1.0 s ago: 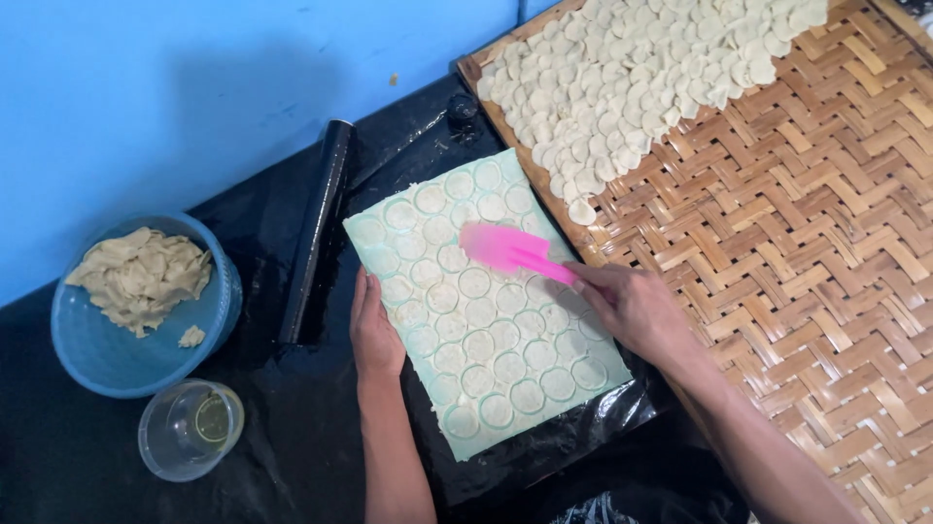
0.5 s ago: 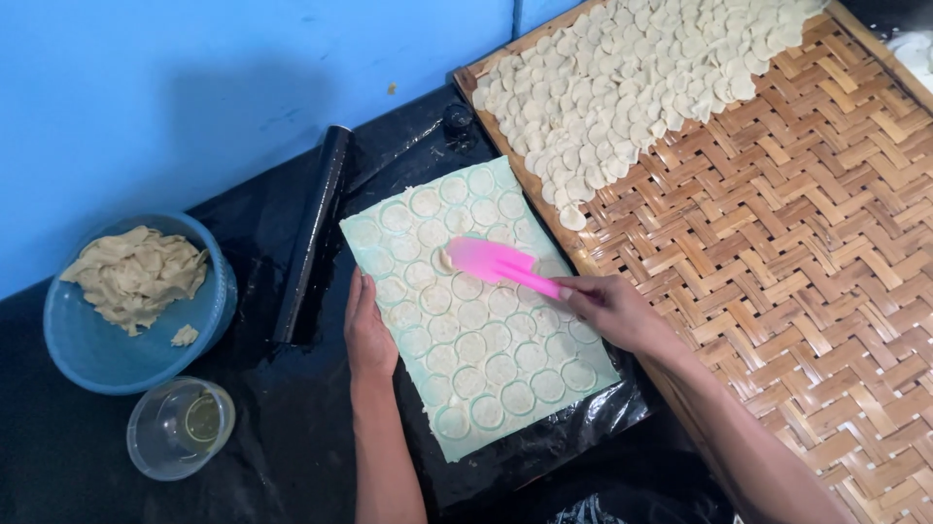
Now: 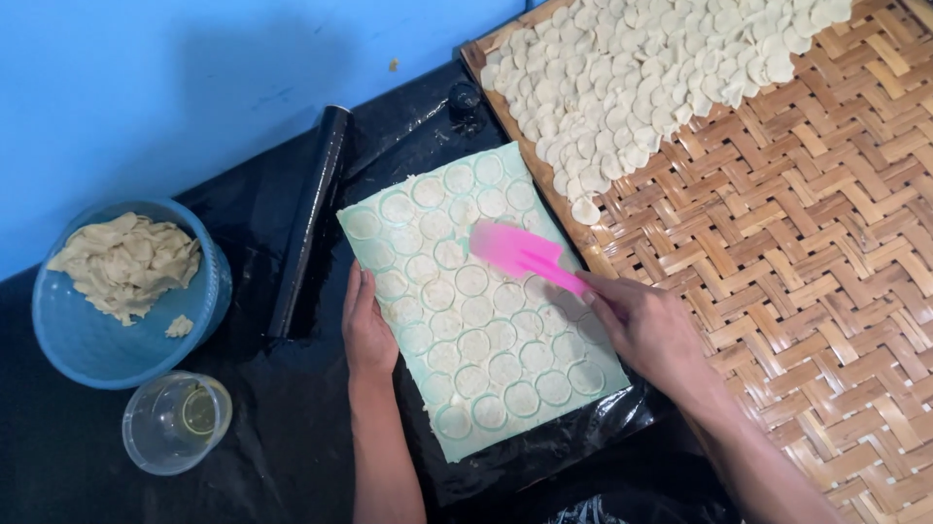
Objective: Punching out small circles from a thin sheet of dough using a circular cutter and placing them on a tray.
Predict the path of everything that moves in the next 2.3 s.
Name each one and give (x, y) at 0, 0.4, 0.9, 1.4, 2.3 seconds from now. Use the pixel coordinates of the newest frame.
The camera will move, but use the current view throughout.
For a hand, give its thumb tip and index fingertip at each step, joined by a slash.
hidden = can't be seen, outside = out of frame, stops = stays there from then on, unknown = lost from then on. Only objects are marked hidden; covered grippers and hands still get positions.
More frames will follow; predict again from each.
pink plastic spatula: (522, 253) (500, 265) (635, 232) (640, 227) (530, 279)
small cut dough circles: (483, 237) (451, 255) (578, 191) stops
right hand: (585, 299)/(582, 277) (567, 306)/(561, 284) (679, 307)/(684, 281) (693, 302)/(689, 265) (598, 331)/(593, 301)

